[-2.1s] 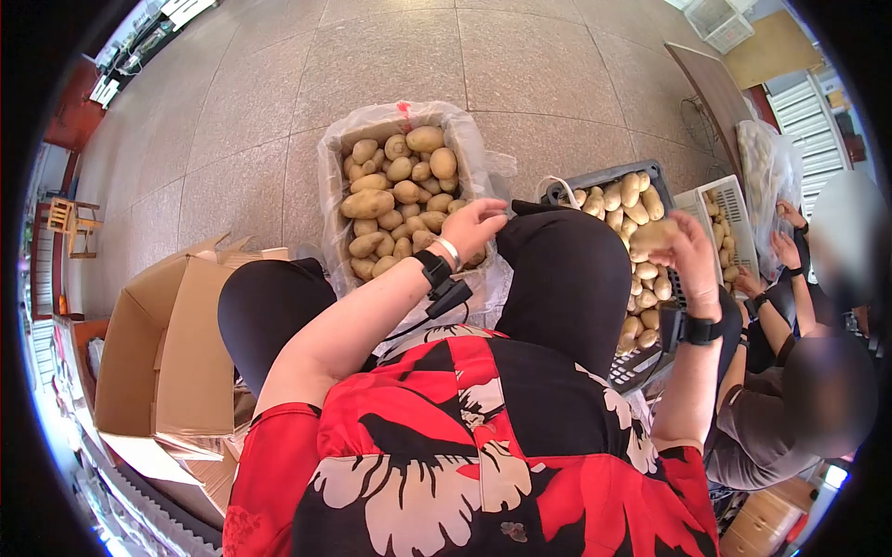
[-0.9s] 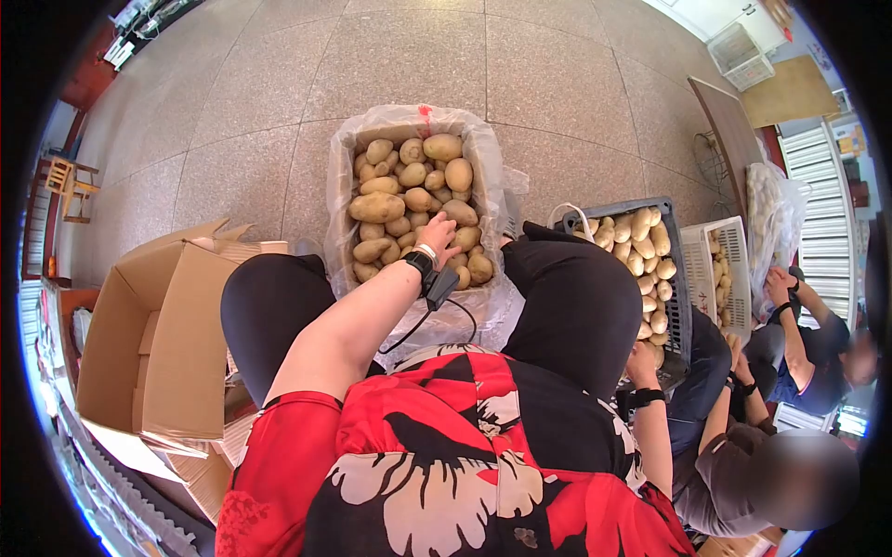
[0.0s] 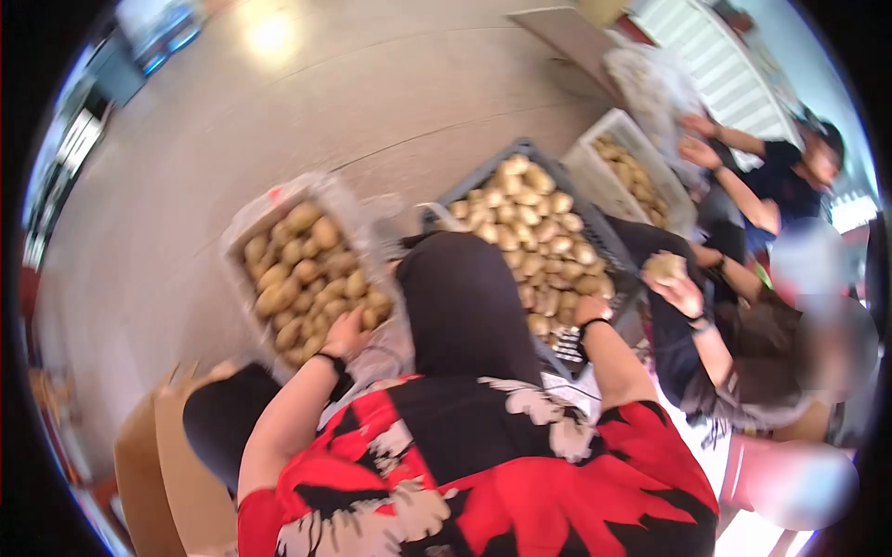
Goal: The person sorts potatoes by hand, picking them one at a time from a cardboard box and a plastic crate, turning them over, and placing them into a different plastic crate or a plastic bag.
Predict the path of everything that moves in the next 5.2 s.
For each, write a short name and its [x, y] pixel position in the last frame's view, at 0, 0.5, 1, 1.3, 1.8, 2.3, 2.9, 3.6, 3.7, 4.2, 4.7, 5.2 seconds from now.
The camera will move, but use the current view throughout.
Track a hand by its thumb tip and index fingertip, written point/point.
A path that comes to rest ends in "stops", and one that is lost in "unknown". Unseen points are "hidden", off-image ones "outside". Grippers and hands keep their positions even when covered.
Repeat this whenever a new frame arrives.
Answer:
rounded brown potato: [587, 305] [570, 303] [505, 209] [358, 252] [359, 289] [355, 285] [355, 285] [355, 285] [355, 285] [355, 285] hidden hidden
large yellowish potato: hidden hidden hidden hidden hidden hidden hidden [467, 224] [378, 233] [325, 275] [316, 274] [317, 276]
left hand: [371, 331]/[365, 304] [368, 326]/[360, 302] [368, 261]/[374, 251] [345, 241]/[381, 235] [348, 283]/[353, 276] [334, 284]/[337, 279] [367, 329]/[363, 308] [357, 249]/[377, 239] [325, 229]/[367, 213] [317, 269]/[322, 261] [331, 295]/[334, 290] [359, 348]/[359, 343]
right hand: [585, 309]/[589, 310] [576, 313]/[579, 313] [509, 234]/[513, 203] [385, 275]/[369, 234] [530, 270]/[541, 262] [554, 317]/[563, 309] [536, 299]/[553, 287] [480, 218]/[464, 223] [394, 227]/[393, 234] [525, 238]/[524, 243] [544, 369]/[555, 360] [548, 371]/[558, 365]

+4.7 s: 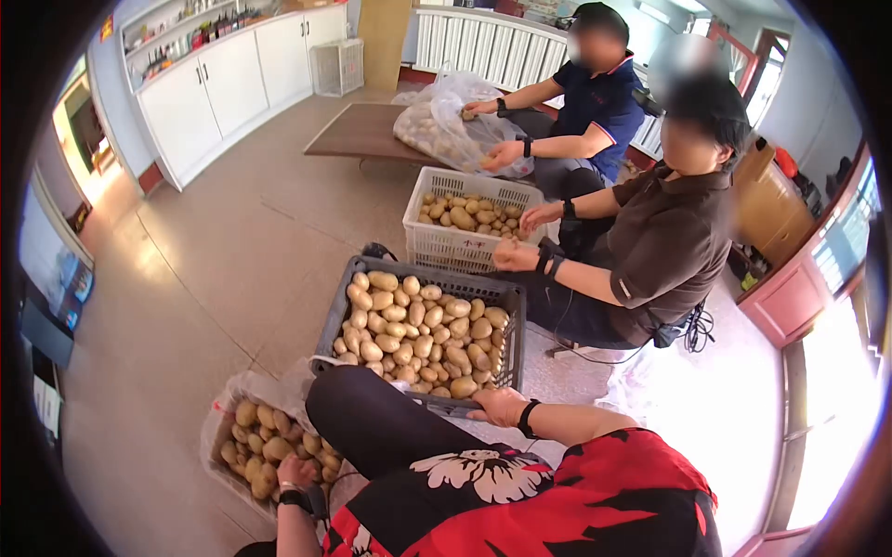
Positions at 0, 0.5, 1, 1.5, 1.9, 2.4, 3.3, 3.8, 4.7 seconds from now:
left hand: [297, 458]/[298, 454] [340, 485]/[340, 482] [328, 472]/[324, 467] [252, 469]/[258, 474] [196, 551]/[172, 531] unknown
right hand: [470, 416]/[479, 403] [477, 415]/[486, 404] [479, 417]/[487, 405] [484, 417]/[486, 405] [478, 419]/[483, 407] [474, 428]/[479, 405] [473, 423]/[477, 404] [468, 388]/[470, 369] [469, 368]/[475, 349]

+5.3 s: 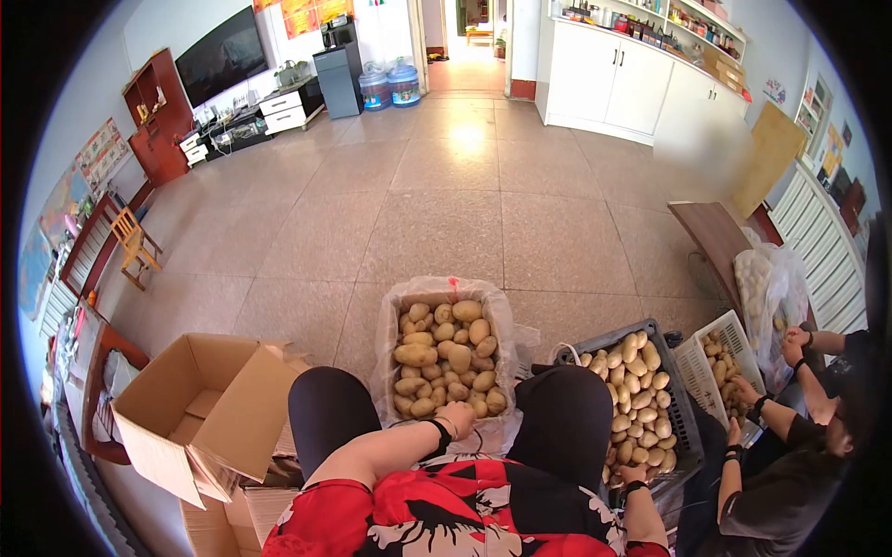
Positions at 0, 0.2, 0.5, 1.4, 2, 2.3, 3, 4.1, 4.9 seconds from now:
oblong tan potato: hidden hidden [624, 447] [467, 402] [461, 388] [472, 370] stops
tan potato: hidden hidden hidden hidden hidden hidden hidden [611, 390] [470, 399]
left hand: [471, 428]/[471, 421] [476, 422]/[476, 414] [504, 392]/[502, 386] [483, 386]/[486, 394] [468, 386]/[457, 373] [470, 380]/[461, 372] [475, 421]/[472, 416] [519, 375]/[528, 374] [472, 396]/[479, 387]
right hand: [619, 471]/[634, 465] [614, 474]/[620, 470] [634, 441]/[627, 435] [628, 392]/[633, 384] [610, 496]/[621, 493] [601, 490]/[607, 485] [593, 494]/[596, 495] [614, 388]/[611, 375] [636, 384]/[661, 347]

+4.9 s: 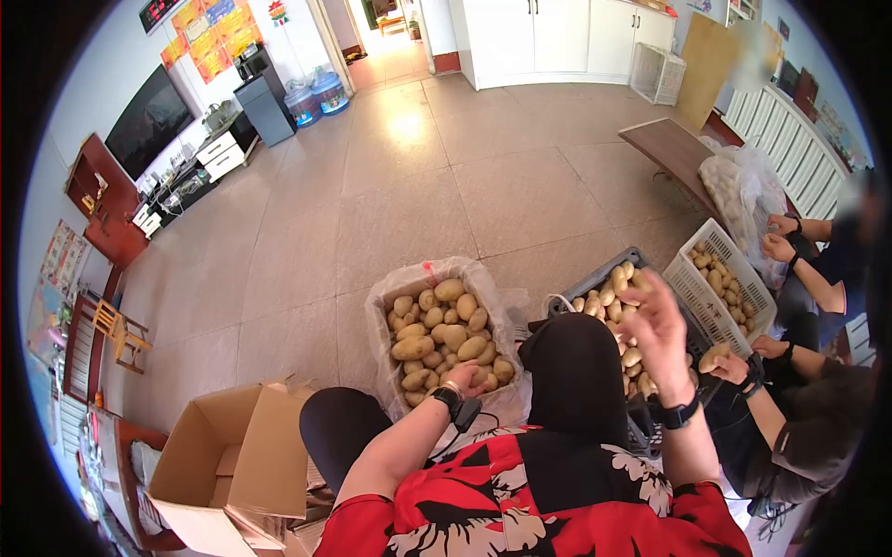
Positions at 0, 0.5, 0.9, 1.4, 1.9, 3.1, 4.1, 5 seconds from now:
long yellowish potato: hidden hidden hidden hidden [642, 320] [476, 369] hidden hidden
left hand: [478, 372]/[482, 361] [466, 359]/[467, 361] [476, 371]/[475, 374] [484, 377]/[485, 380] [497, 340]/[503, 338] [482, 394]/[482, 375] [471, 392]/[470, 371] [471, 386]/[464, 366]
right hand: [630, 317]/[646, 273] [641, 380]/[652, 366] [642, 382]/[656, 369] [645, 378]/[652, 370] [653, 314]/[649, 313] [650, 394]/[661, 381] [622, 416]/[633, 411] [619, 420]/[626, 419]

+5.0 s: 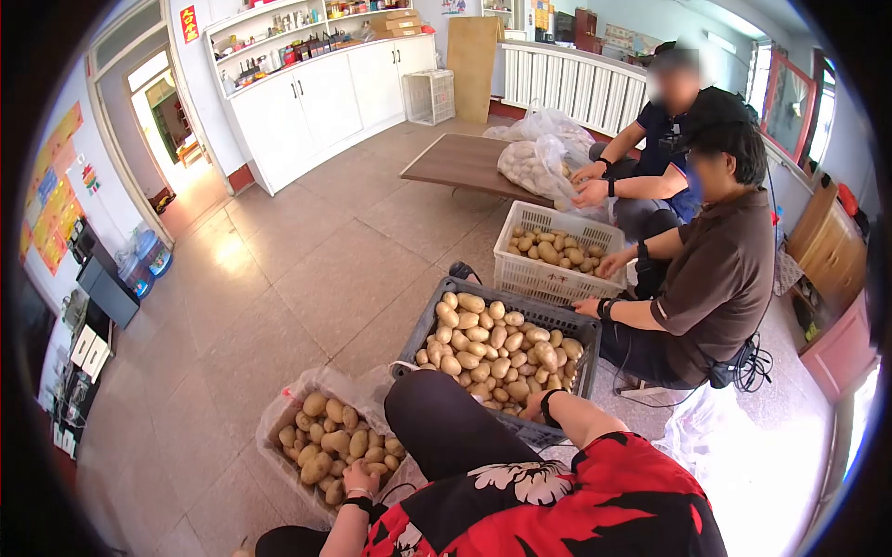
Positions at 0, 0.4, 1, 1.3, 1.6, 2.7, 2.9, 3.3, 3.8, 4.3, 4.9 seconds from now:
yellow-brown oval potato: hidden [508, 389] [358, 446] [366, 456] [375, 460] [349, 465] [347, 455] [336, 460] [319, 484] [324, 478] [335, 469]
left hand: [375, 475]/[360, 462] [365, 440]/[363, 434] [339, 432]/[364, 426] [371, 454]/[365, 443] [387, 472]/[374, 456] [349, 463]/[344, 462] [348, 453]/[343, 451] [339, 457]/[328, 459] [315, 484]/[315, 490] [338, 484]/[327, 492] [364, 477]/[344, 473]
right hand: [526, 423]/[534, 417] [507, 397]/[512, 392] [369, 445]/[356, 429] [412, 374]/[408, 361] [508, 398]/[511, 385] [512, 402]/[517, 392] [519, 396]/[523, 392] [527, 408]/[532, 404] [526, 411]/[531, 409] [520, 405]/[527, 403] [398, 364]/[394, 358]

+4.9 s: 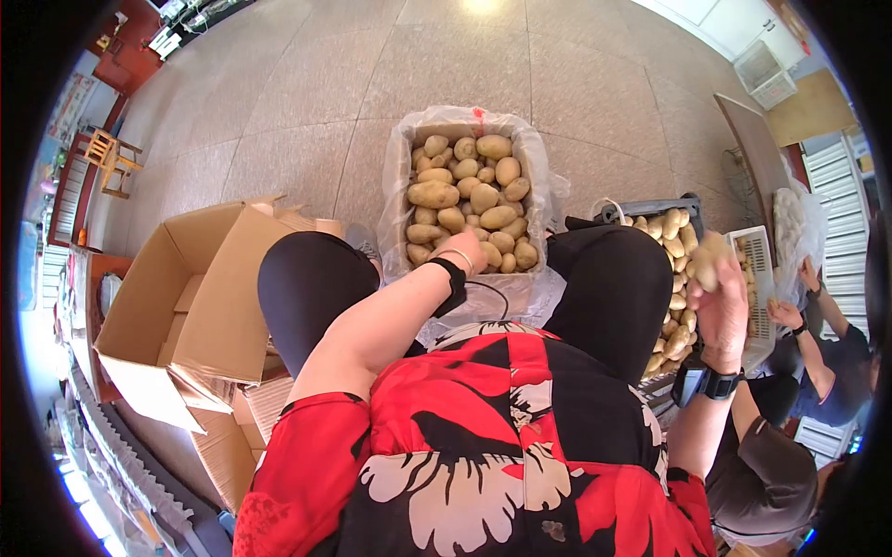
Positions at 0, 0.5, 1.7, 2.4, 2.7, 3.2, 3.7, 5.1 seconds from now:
pale oval potato: [708, 260] [478, 242] [464, 228] [464, 232] [463, 233] [463, 233] [463, 233] hidden
tan potato: hidden hidden hidden hidden hidden hidden [704, 276] [471, 248]
left hand: [484, 254]/[466, 230] [484, 238]/[483, 224] [471, 238]/[465, 209] [473, 259]/[460, 247] [472, 265]/[458, 254] [461, 250]/[448, 236] [461, 273]/[453, 256] [469, 234]/[476, 242]
right hand: [727, 257]/[708, 238] [514, 285]/[515, 269] [704, 226]/[699, 215] [646, 339]/[656, 339] [641, 342]/[658, 337] [645, 325]/[654, 322] [710, 277]/[708, 265] [473, 269]/[476, 243]

